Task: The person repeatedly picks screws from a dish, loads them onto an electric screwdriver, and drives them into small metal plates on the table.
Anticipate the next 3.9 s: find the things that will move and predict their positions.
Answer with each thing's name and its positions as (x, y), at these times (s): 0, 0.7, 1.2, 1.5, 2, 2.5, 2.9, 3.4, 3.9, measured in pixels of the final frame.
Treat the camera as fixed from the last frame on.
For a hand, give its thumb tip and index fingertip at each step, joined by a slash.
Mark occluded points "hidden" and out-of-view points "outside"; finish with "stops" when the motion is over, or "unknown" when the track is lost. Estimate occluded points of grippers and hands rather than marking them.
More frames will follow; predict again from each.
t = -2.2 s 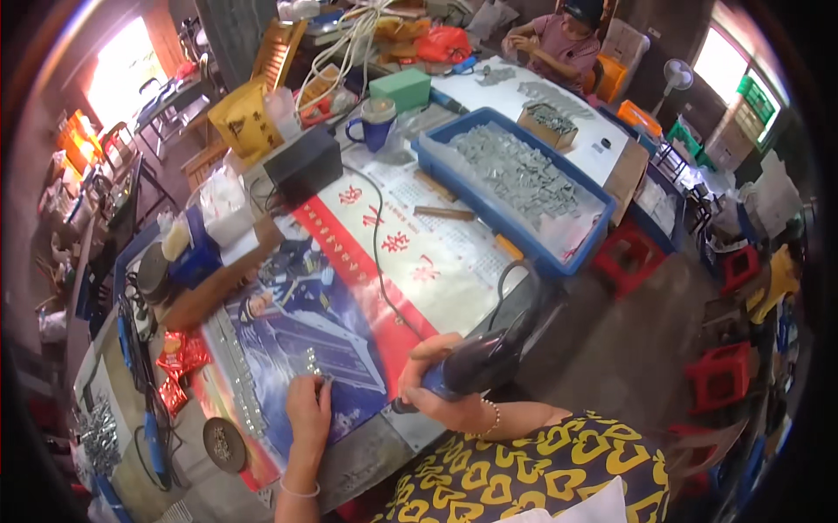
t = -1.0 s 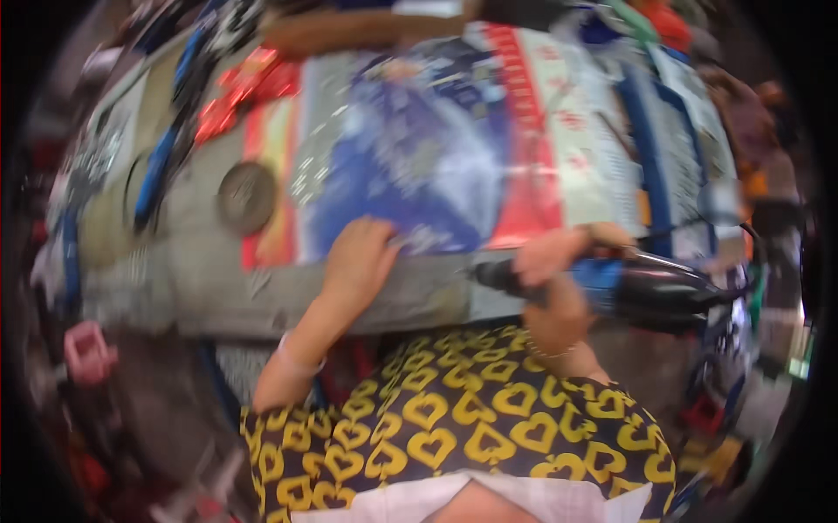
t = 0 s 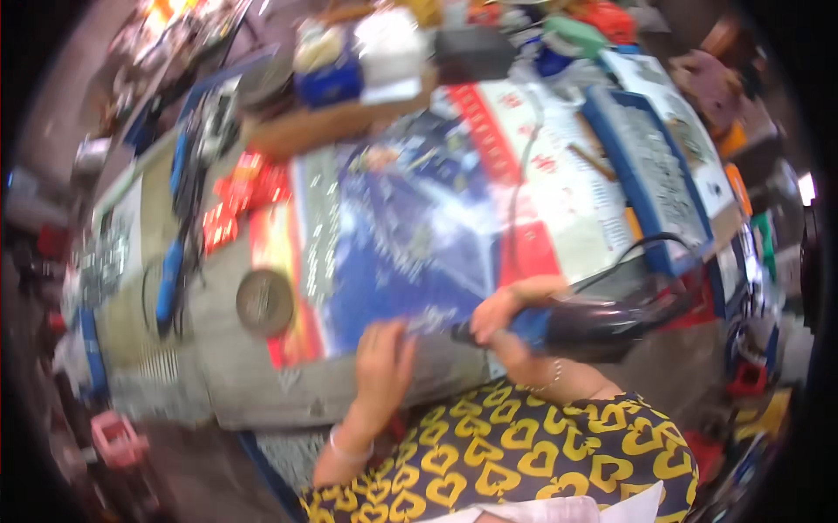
black and blue corded electric screwdriver: (570, 328) (615, 320) (618, 318) (622, 319) (627, 326) (633, 353) (657, 384) (664, 340) (667, 328)
left hand: (410, 341)/(406, 330) (463, 365)/(462, 361) (456, 361)/(454, 357) (457, 361)/(456, 358) (457, 363)/(457, 361) (453, 359)/(454, 356) (450, 355)/(452, 353) (489, 391)/(489, 389) (499, 382)/(500, 378)
right hand: (487, 339)/(516, 288) (552, 319)/(590, 281) (571, 322)/(611, 289) (578, 327)/(614, 290) (586, 334)/(619, 298) (592, 358)/(633, 326) (623, 394)/(659, 363) (646, 359)/(665, 324) (658, 340)/(672, 304)

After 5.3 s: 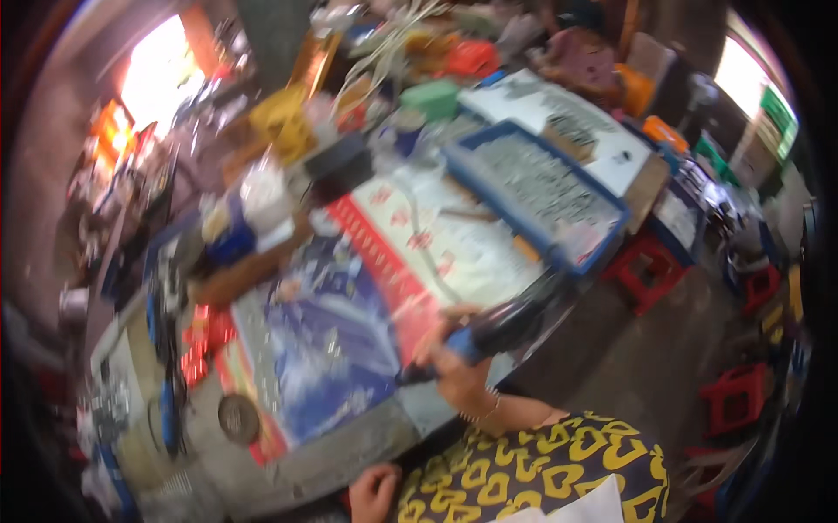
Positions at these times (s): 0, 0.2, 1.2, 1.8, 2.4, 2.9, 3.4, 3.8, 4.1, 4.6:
black and blue corded electric screwdriver: (487, 336) (500, 325) (349, 386) (342, 385) (341, 383) (335, 391) (328, 390) (359, 365) (394, 360) (408, 370)
small grey metal plate: hidden hidden (358, 396) (362, 396) (364, 397) (359, 398) (358, 399) (357, 397) (358, 398) (389, 412)
left hand: (396, 474)/(395, 466) (375, 449)/(374, 446) (359, 406)/(349, 397) unknown
right hand: (430, 343)/(449, 308) (443, 330)/(463, 292) (347, 395)/(334, 352) (339, 395)/(328, 354) (338, 393)/(328, 354) (338, 405)/(322, 377) (330, 408)/(321, 380) (331, 376)/(332, 347) (376, 395)/(369, 364) (394, 409)/(388, 383)

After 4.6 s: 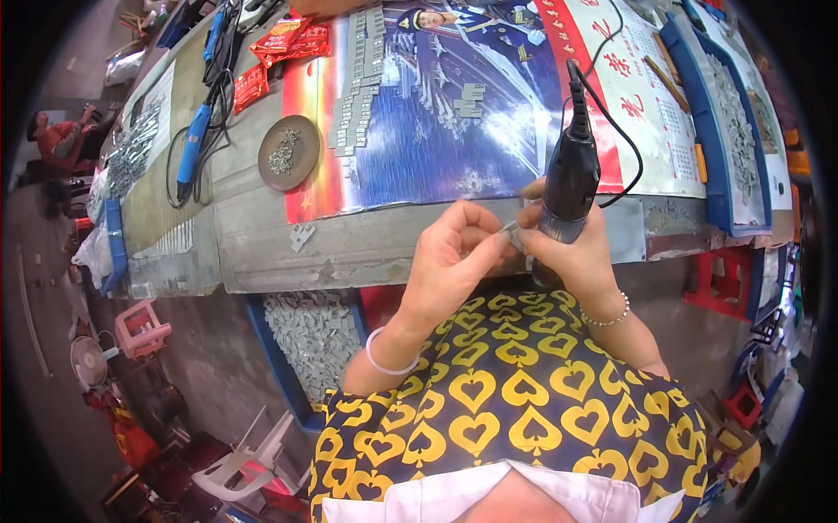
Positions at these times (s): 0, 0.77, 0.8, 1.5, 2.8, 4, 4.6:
black and blue corded electric screwdriver: (568, 194) (599, 202) (599, 202) (595, 198) (573, 189) (541, 205) (569, 190)
small grey metal plate: (512, 234) (542, 244) (542, 244) (544, 245) (511, 241) (508, 230) (516, 228)
left hand: (501, 235)/(497, 227) (538, 240)/(539, 219) (537, 240)/(539, 219) (537, 238)/(537, 214) (498, 263)/(498, 251) (493, 243)/(498, 226) (501, 233)/(502, 211)
right hand: (523, 233)/(529, 194) (556, 243)/(557, 203) (556, 244)/(557, 203) (554, 241)/(552, 204) (525, 235)/(527, 189) (515, 253)/(515, 204) (526, 241)/(529, 196)

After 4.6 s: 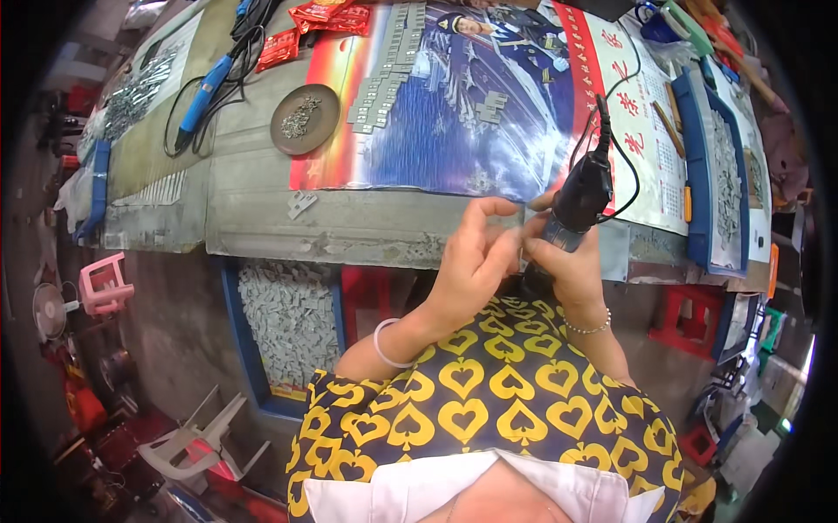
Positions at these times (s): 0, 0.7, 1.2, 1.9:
left hand: (508, 233)/(511, 214) (345, 199)/(343, 188) (315, 166)/(307, 164) (304, 121)/(298, 123)

